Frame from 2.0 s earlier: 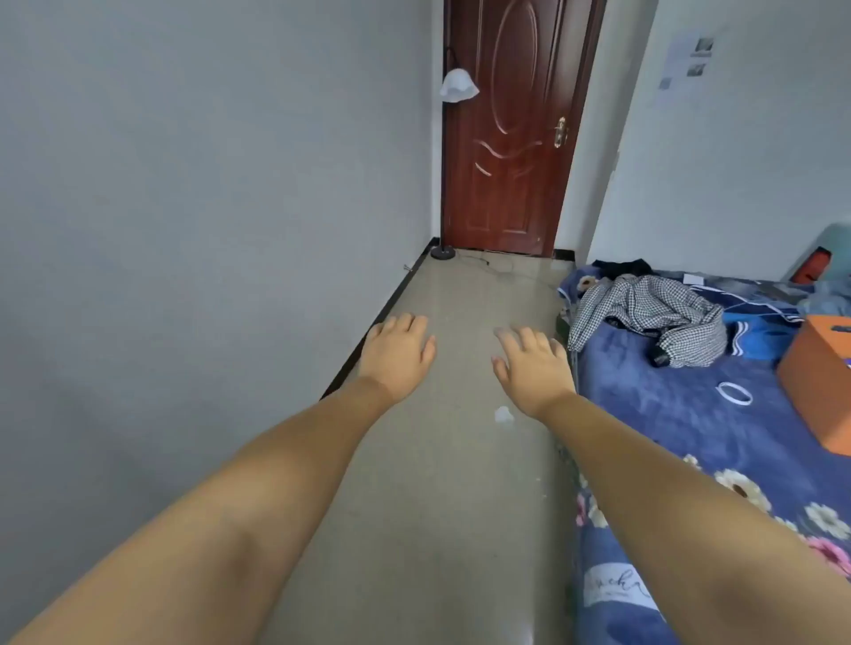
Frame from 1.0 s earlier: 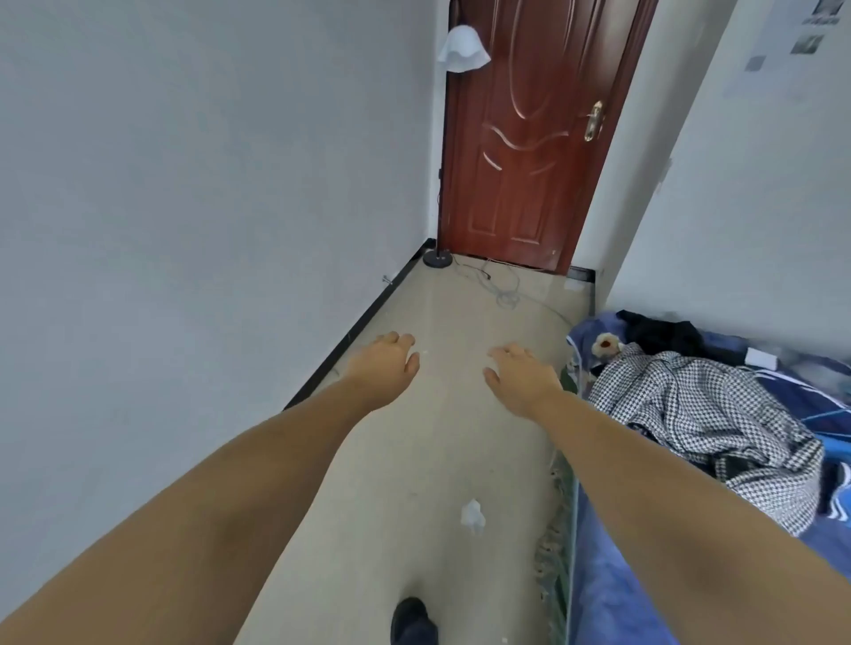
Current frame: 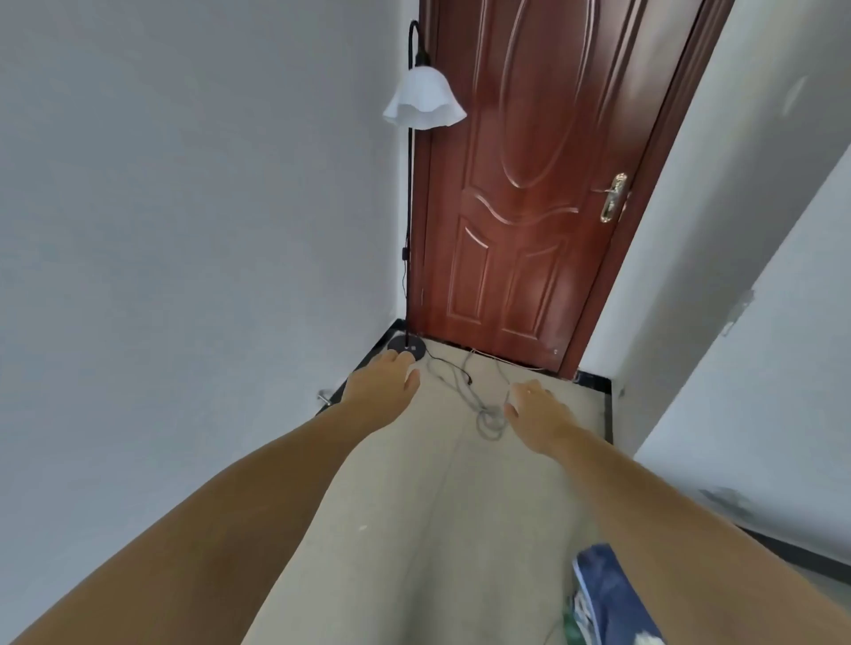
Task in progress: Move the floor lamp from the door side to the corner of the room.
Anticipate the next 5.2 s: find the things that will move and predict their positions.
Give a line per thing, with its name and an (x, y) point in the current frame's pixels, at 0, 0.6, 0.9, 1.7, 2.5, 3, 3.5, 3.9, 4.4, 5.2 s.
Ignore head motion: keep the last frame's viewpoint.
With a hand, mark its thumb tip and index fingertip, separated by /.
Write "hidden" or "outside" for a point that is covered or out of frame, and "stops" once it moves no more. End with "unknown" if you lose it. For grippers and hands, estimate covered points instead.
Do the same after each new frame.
black floor lamp with white shade: (408, 226) (408, 226) (408, 226) (408, 226) (409, 238) (411, 238) (407, 237) (403, 247) (393, 227) (349, 251)
black lamp power cord with inline switch and plug: (404, 286) (404, 286) (404, 286) (404, 286) (401, 281) (403, 300) (412, 277) (396, 280) (385, 270) (313, 328)
left hand: (412, 366)/(409, 359) (440, 240)/(438, 246) (448, 224)/(446, 229) (420, 226)/(406, 225) (407, 238)/(410, 241) (409, 238)/(412, 241) (404, 239)/(408, 240) (405, 239)/(409, 241) (395, 218)/(400, 219) (343, 239)/(361, 239)
right hand: (508, 402)/(514, 401) (483, 261)/(484, 260) (481, 244)/(482, 245) (445, 245)/(444, 248) (400, 286)/(403, 286) (413, 285)/(410, 286) (425, 271)/(418, 274) (403, 269)/(406, 271) (398, 254)/(398, 259) (360, 301)/(362, 307)

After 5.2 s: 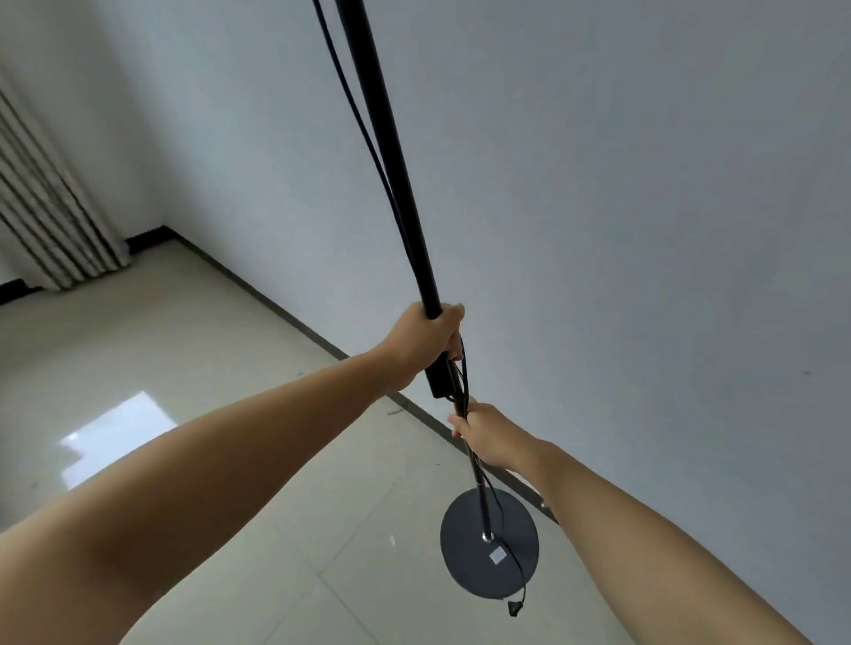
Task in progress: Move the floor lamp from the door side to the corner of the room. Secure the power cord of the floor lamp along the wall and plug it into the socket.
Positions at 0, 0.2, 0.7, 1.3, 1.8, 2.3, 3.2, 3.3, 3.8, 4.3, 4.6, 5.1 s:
black floor lamp with white shade: (440, 332) (319, 296) (123, 205) outside outside outside (95, 139) (94, 137) (97, 143) stops
black lamp power cord with inline switch and plug: (465, 382) (355, 343) (174, 249) (28, 170) outside (15, 117) (110, 159) (109, 157) (127, 165) (150, 179) (156, 174) (153, 171)
left hand: (460, 316)/(443, 335) (331, 278)/(311, 294) (130, 188)/(118, 195) outside outside outside (96, 133)/(93, 137) (95, 130)/(93, 133) (89, 139)/(83, 132) (149, 175)/(148, 180) (158, 173)/(159, 176) (157, 171)/(157, 176)
right hand: (451, 413)/(452, 424) (347, 376)/(349, 379) (173, 282)/(178, 288) (31, 198)/(39, 205) outside (16, 133)/(17, 138) (113, 172)/(113, 177) (111, 169)/(113, 174) (141, 192)/(137, 196) (153, 180)/(153, 184) (158, 171)/(162, 177) (157, 168)/(161, 175)

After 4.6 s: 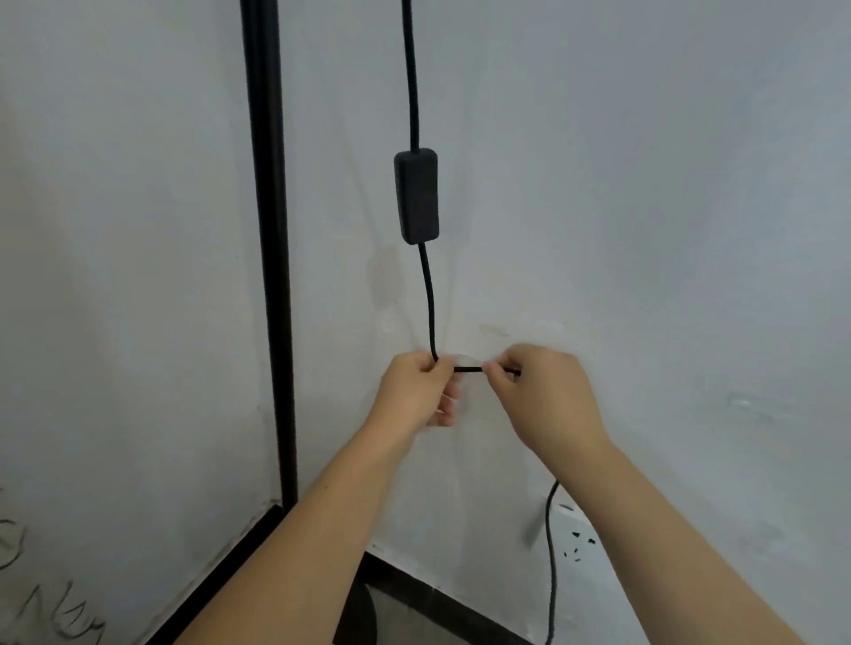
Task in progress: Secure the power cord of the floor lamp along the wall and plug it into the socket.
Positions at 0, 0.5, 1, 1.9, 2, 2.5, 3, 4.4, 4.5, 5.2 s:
black lamp power cord with inline switch and plug: (471, 370) (473, 360) (483, 375) (617, 418) (617, 418) (639, 394) (652, 383) (649, 374) (652, 373) (652, 358)
left hand: (449, 358)/(459, 375) (450, 348)/(466, 376) (449, 351)/(469, 374) (651, 413)/(670, 442) (656, 413)/(679, 440) (680, 389)/(716, 415) (744, 500)/(769, 516) (659, 520)/(660, 557) (600, 587)/(602, 613) (551, 643)/outside
right hand: (492, 355)/(499, 380) (498, 342)/(512, 376) (496, 395)/(480, 419) (831, 418)/(825, 442) (832, 407)/(821, 431) (843, 452)/(820, 478) (716, 585)/(676, 604) (686, 584)/(665, 606) (679, 580)/(660, 601) (664, 592)/(647, 604)

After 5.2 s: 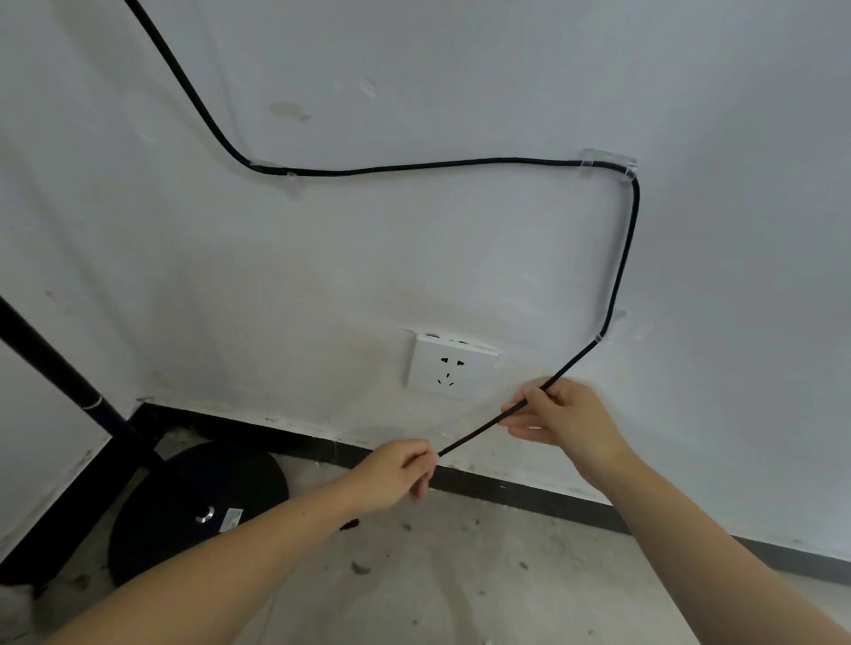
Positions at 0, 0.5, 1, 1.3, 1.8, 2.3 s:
black lamp power cord with inline switch and plug: (519, 161) (531, 146) (537, 134) (533, 131) (535, 135) (533, 148)
left hand: (432, 456)/(429, 479) (431, 458)/(427, 488) (432, 440)/(431, 467) (436, 436)/(433, 452) (428, 433)/(427, 439) (420, 425)/(418, 433)
right hand: (526, 392)/(510, 404) (489, 432)/(482, 443) (486, 437)/(477, 449) (489, 439)/(484, 454) (525, 453)/(520, 466) (510, 451)/(514, 465)

